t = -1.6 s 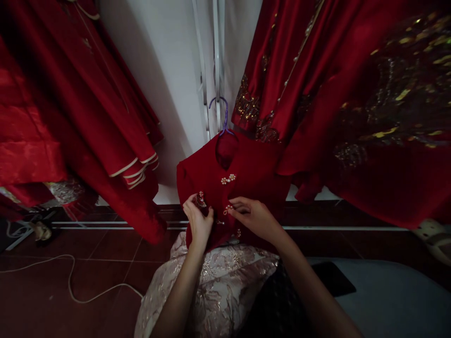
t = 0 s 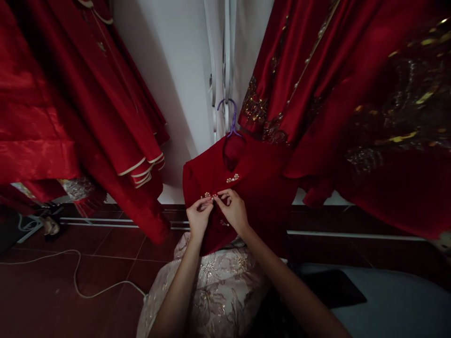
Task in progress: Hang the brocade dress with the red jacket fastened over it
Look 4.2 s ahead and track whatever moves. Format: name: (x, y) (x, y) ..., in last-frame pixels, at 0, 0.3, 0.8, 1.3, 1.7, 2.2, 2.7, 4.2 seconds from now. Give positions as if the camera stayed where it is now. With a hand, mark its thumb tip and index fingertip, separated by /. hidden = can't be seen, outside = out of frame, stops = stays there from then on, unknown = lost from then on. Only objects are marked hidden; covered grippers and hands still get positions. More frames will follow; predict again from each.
left hand: (213, 203)/(211, 199) (216, 207)/(209, 201) (225, 233)/(226, 227) (224, 234)/(226, 226) (226, 233)/(228, 225) (224, 230)/(225, 227) (228, 228)/(227, 229) (226, 231)/(224, 226)
right hand: (218, 198)/(219, 195) (222, 201)/(220, 198) (236, 227)/(233, 224) (236, 228)/(237, 226) (236, 219)/(233, 215) (232, 222)/(228, 220) (230, 221)/(227, 218) (240, 218)/(239, 217)

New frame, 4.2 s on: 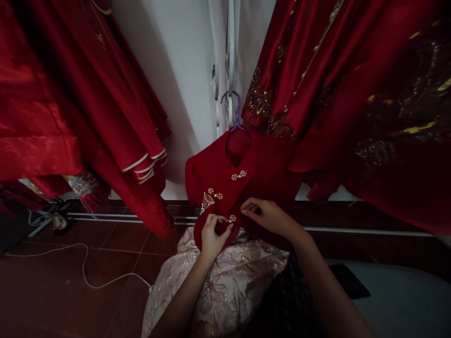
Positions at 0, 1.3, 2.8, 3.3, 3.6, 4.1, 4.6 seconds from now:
red jacket with flower clasps: (240, 188) (240, 188) (246, 189) (238, 192) (236, 156) (192, 189) (193, 217)
pink-gold brocade dress: (222, 284) (222, 284) (222, 284) (222, 284) (222, 284) (228, 255) (226, 255)
left hand: (229, 226)/(227, 221) (214, 197)/(217, 196) (245, 180)/(241, 179) (232, 176)/(229, 168) (205, 170)/(205, 151) (187, 162)/(189, 167) (200, 200)/(193, 180)
right hand: (244, 213)/(242, 212) (249, 231)/(244, 228) (263, 219)/(255, 212) (236, 155)/(247, 145) (248, 162)/(267, 157) (281, 160)/(299, 164) (282, 151)/(283, 153)

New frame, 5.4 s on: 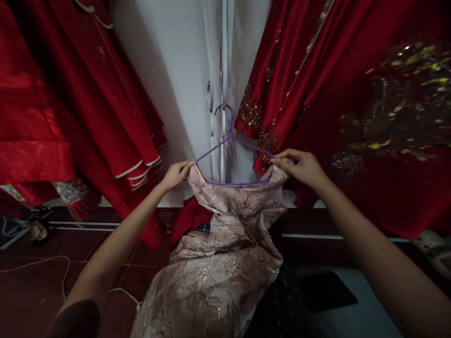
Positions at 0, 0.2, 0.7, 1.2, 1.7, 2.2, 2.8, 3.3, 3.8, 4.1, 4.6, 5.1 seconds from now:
left hand: (194, 166)/(191, 174) (193, 166)/(189, 175) (182, 172)/(182, 178) (188, 191)/(185, 195) (232, 191)/(230, 191) (233, 205)/(231, 207) (233, 205)/(234, 207) (238, 201)/(240, 203) (242, 198)/(244, 200) (257, 198)/(258, 201) (189, 186)/(188, 185) (183, 186)/(184, 184)
right hand: (274, 162)/(274, 160) (277, 163)/(278, 160) (296, 163)/(296, 161) (287, 180)/(289, 177) (271, 200)/(270, 197) (302, 187)/(304, 183) (312, 179)/(314, 175) (275, 155)/(277, 153) (272, 154)/(269, 154) (264, 152)/(263, 152) (268, 145)/(273, 145) (269, 144)/(271, 145)

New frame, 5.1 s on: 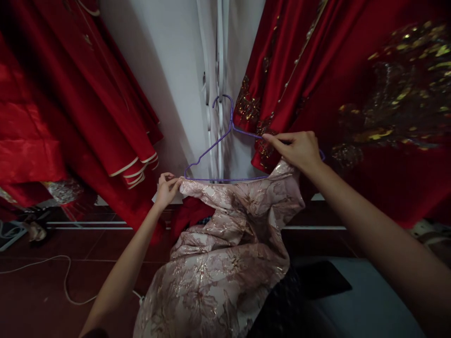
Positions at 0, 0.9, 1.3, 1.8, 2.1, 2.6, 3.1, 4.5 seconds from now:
red jacket with flower clasps: (189, 213) (189, 213) (189, 213) (192, 210) (189, 208) (187, 189) (191, 189) (183, 191)
pink-gold brocade dress: (221, 257) (221, 257) (219, 254) (220, 251) (220, 254) (221, 256) (216, 258) (208, 264)
left hand: (181, 182)/(182, 180) (179, 180)/(181, 181) (196, 161)/(198, 162) (188, 205)/(186, 203) (181, 195)/(179, 197) (203, 138)/(203, 139) (201, 146)/(196, 153) (203, 155)/(195, 160)
right hand: (268, 138)/(270, 139) (268, 137)/(270, 138) (267, 138)/(267, 144) (267, 138)/(268, 143) (265, 139)/(266, 146) (262, 144)/(263, 149) (258, 148)/(249, 161) (219, 175)/(219, 183)

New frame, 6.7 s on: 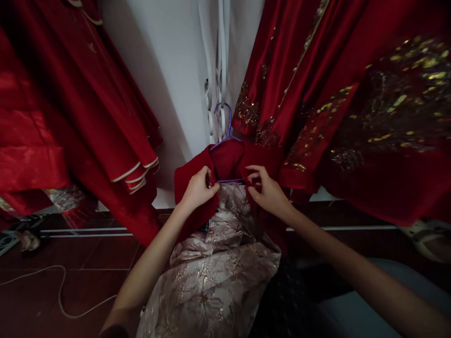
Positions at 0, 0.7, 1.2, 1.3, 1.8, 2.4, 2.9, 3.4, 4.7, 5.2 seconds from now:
red jacket with flower clasps: (231, 169) (233, 182) (234, 181) (234, 181) (236, 181) (235, 185) (236, 186) (238, 194) (235, 192) (234, 191)
left hand: (218, 183)/(212, 180) (229, 190)/(222, 186) (233, 195)/(234, 191) (235, 196)/(235, 191) (235, 194)/(236, 192) (232, 216)/(232, 192) (217, 218)/(221, 213) (247, 239)/(250, 232) (212, 204)/(211, 198) (209, 205)/(208, 199)
right hand: (252, 188)/(246, 172) (239, 190)/(234, 184) (240, 190)/(232, 182) (242, 190)/(234, 180) (241, 191)/(236, 177) (257, 206)/(256, 186) (275, 216)/(265, 206) (238, 220)/(227, 216) (217, 201)/(215, 196) (216, 202)/(212, 198)

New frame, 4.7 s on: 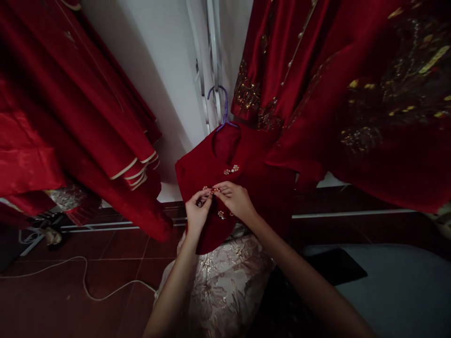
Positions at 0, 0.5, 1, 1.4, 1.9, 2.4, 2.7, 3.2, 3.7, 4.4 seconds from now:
left hand: (212, 196)/(210, 190) (209, 197)/(208, 192) (210, 202)/(206, 192) (224, 222)/(220, 214) (225, 222)/(224, 218) (225, 224)/(224, 218) (226, 224)/(226, 217) (223, 222)/(223, 217) (223, 222)/(224, 217) (223, 224)/(220, 217)
right hand: (216, 193)/(214, 188) (216, 194)/(211, 190) (221, 191)/(216, 187) (240, 213)/(240, 214) (233, 218)/(237, 216) (226, 217)/(229, 215) (228, 216)/(229, 215) (230, 218)/(226, 216) (228, 217)/(224, 213) (239, 212)/(236, 200)

